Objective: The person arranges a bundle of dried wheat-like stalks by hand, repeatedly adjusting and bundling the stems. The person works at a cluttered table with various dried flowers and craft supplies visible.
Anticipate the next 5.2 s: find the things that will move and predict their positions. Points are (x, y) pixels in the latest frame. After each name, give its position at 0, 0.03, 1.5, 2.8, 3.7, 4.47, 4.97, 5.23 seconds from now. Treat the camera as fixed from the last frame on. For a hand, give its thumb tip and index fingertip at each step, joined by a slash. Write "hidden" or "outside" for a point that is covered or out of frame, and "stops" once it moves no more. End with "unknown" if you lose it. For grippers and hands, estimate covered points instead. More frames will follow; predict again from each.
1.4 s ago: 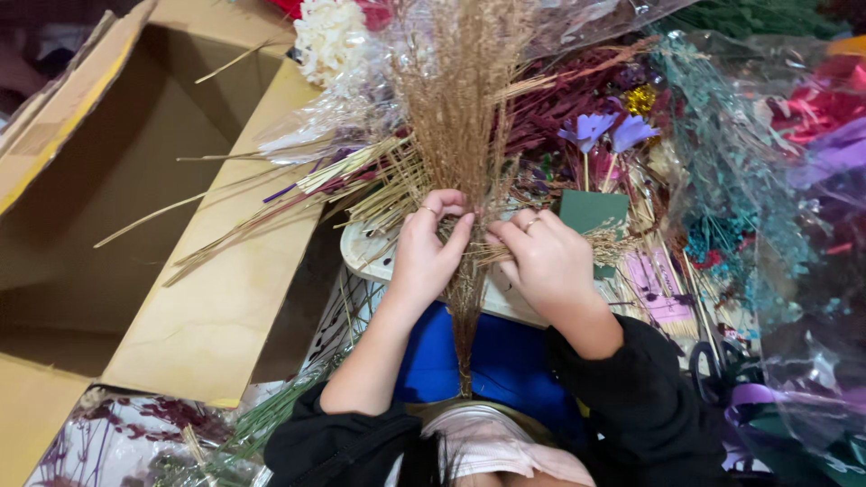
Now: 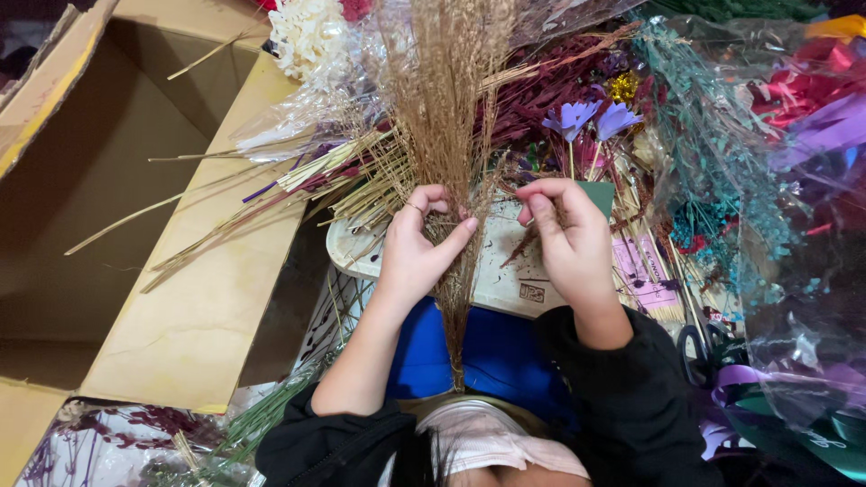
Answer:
large bundle of tan dried grass: (451, 149) (451, 149) (448, 155) (447, 161) (436, 158) (109, 164) (325, 118) (333, 105)
small sprig bunch of tan dried grass: (539, 237) (539, 237) (535, 221) (537, 224) (548, 264) (497, 371) (537, 352) (585, 311)
left hand: (471, 224)/(449, 197) (471, 224)/(449, 197) (450, 224)/(445, 204) (435, 206)/(431, 196) (464, 222)/(418, 206) (316, 177)/(267, 150) (498, 152)/(483, 114) (535, 380)/(512, 379)
right hand: (533, 196)/(524, 193) (535, 196)/(526, 193) (497, 189)/(492, 180) (508, 193)/(503, 194) (537, 240)/(531, 231) (489, 337)/(468, 323) (589, 334)/(549, 329) (606, 368)/(590, 341)

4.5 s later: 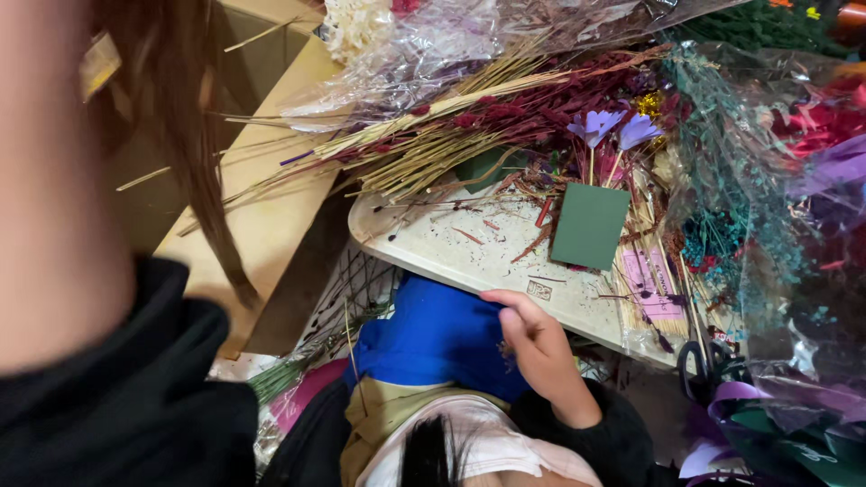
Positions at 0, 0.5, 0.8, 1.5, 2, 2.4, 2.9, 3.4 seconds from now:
large bundle of tan dried grass: (176, 95) (379, 80) (389, 68) stops
small sprig bunch of tan dried grass: (510, 349) (554, 331) (608, 292) (457, 275) (468, 279) (487, 279) (610, 259) (617, 274)
left hand: (374, 125)/(337, 89) (546, 126)/(538, 85) (549, 358)/(524, 358) (457, 248)/(482, 266) (482, 258)/(501, 274) (512, 265)/(525, 270) (584, 207)/(557, 178) (588, 215)/(568, 175)
right hand: (507, 315)/(486, 300) (609, 316)/(568, 311) (625, 347)/(610, 323) (488, 317)/(494, 287) (494, 314)/(486, 306) (509, 313)/(493, 320) (595, 306)/(573, 309) (608, 319)/(584, 318)

